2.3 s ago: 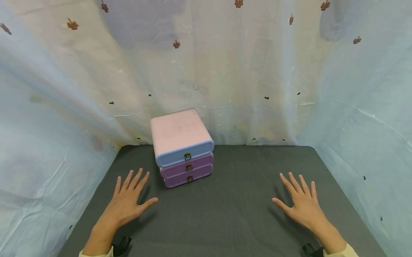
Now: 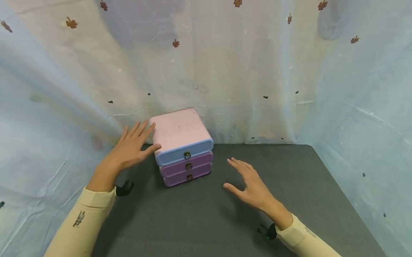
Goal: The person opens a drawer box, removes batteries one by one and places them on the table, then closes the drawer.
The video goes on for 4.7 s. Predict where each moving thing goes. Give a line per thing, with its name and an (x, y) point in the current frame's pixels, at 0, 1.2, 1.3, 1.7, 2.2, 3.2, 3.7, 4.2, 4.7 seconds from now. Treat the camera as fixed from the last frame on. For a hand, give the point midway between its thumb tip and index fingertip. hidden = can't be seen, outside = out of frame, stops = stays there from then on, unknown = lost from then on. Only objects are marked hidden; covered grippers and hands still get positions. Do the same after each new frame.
left hand: (153, 136) (163, 130) (163, 130) unknown
right hand: (224, 174) (197, 166) (196, 165) (194, 164) (190, 163) (186, 162) stops

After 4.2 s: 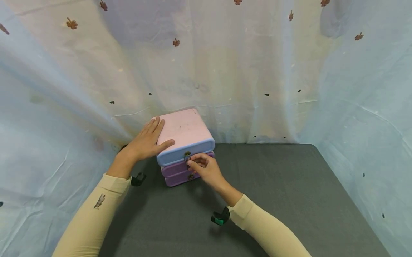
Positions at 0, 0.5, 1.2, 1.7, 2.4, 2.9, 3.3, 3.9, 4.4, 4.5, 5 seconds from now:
blue plastic drawer with ring pull: (186, 153) (186, 153) (186, 153) (186, 154) (187, 156) (188, 158) (188, 159) (189, 161) (190, 163) stops
right hand: (186, 163) (186, 162) (187, 163) (187, 164) (188, 166) (188, 169) (189, 171) (190, 175) (192, 179) (192, 180) (193, 183)

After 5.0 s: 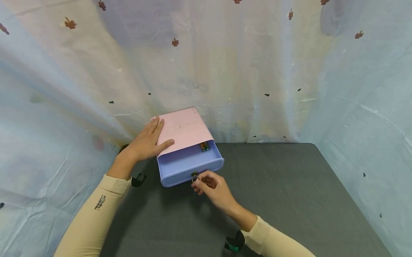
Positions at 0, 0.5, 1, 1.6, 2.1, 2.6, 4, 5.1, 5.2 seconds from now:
blue plastic drawer with ring pull: (191, 166) (191, 167) (192, 169) (193, 170) (193, 171) (194, 172) stops
right hand: (193, 184) (194, 187) (196, 190) (198, 193) (199, 194) (200, 196) (202, 201) stops

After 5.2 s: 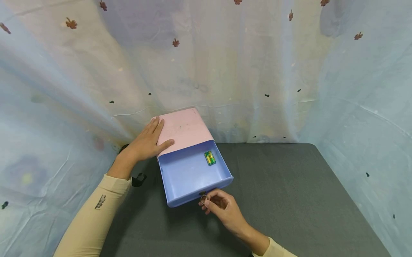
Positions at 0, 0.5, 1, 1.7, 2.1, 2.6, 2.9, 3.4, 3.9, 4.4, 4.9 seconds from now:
right hand: (203, 204) (203, 204) (203, 205) (203, 206) (210, 204) (223, 197) (231, 191) (237, 183) (237, 172) (233, 162) (222, 159)

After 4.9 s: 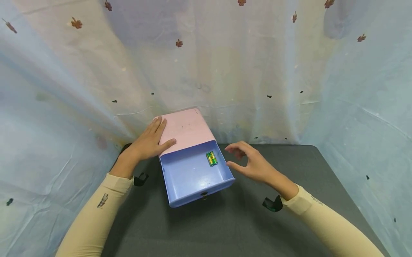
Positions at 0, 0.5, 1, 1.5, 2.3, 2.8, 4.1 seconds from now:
right hand: (224, 159) (215, 158) (212, 158) (209, 159) (207, 160) stops

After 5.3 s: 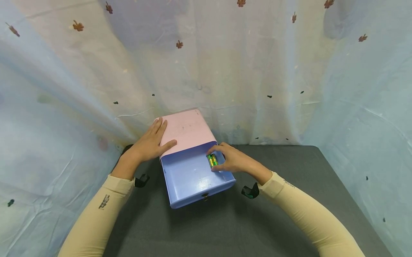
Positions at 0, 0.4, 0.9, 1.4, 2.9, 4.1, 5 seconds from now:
green and yellow battery: (210, 161) (210, 161) (210, 161) (210, 161) (219, 154) (234, 156) (240, 169)
right hand: (206, 164) (206, 163) (206, 163) (207, 163) (214, 156) (230, 158) (237, 171)

